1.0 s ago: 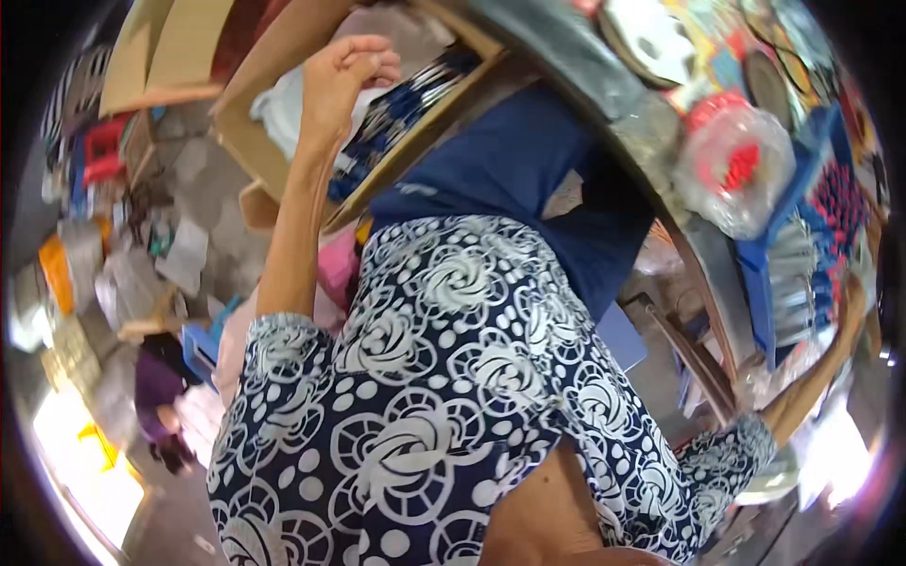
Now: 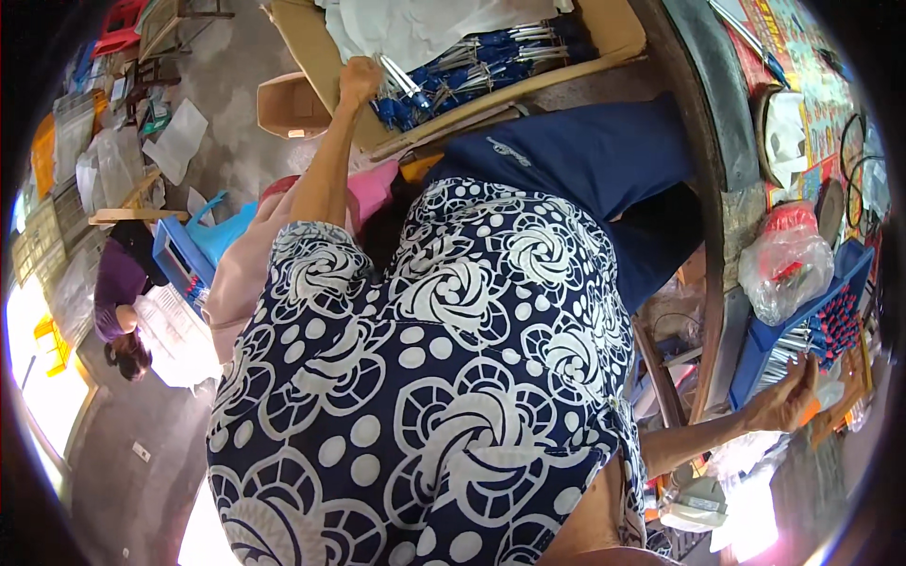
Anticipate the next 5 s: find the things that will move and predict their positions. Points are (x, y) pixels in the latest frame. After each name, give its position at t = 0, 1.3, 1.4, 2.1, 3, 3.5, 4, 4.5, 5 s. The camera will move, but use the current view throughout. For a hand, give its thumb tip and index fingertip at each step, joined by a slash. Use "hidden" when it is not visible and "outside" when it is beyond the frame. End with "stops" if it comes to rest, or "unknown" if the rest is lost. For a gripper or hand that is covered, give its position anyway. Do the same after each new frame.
silver drawing compass with blue head: (405, 82) (405, 20) (431, 7) (812, 131) (810, 133) (793, 100) (802, 120) (791, 120) (791, 116)
left hand: (373, 67)/(372, 72) (410, 5)/(408, 20) outside/(432, 7) (823, 141)/(817, 134) (811, 141)/(808, 137) (808, 102)/(791, 97) (801, 116)/(811, 125) (798, 108)/(794, 114) (804, 106)/(790, 109)
right hand: (805, 364)/(815, 359) (754, 320)/(766, 309) (752, 315)/(764, 303) (725, 322)/(737, 313) (784, 255)/(788, 247) (773, 241)/(779, 239) (779, 242)/(783, 244) stops

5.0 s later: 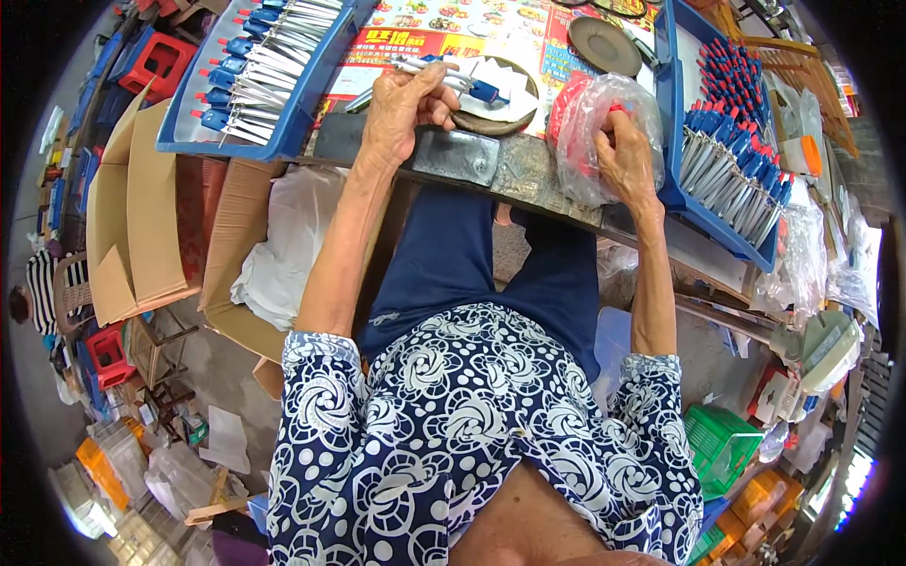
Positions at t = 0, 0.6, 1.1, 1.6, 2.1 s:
silver drawing compass with blue head: (454, 81) (457, 82) (463, 78) (473, 76) (526, 109)
left hand: (440, 66)/(454, 75) (434, 65)/(452, 78) (447, 72)/(463, 69) (435, 105)/(476, 86) (518, 161)/(506, 103)
right hand: (604, 129)/(609, 129) (603, 131)/(607, 130) (603, 130)/(608, 130) (616, 126)/(612, 115) (636, 136)/(626, 121)

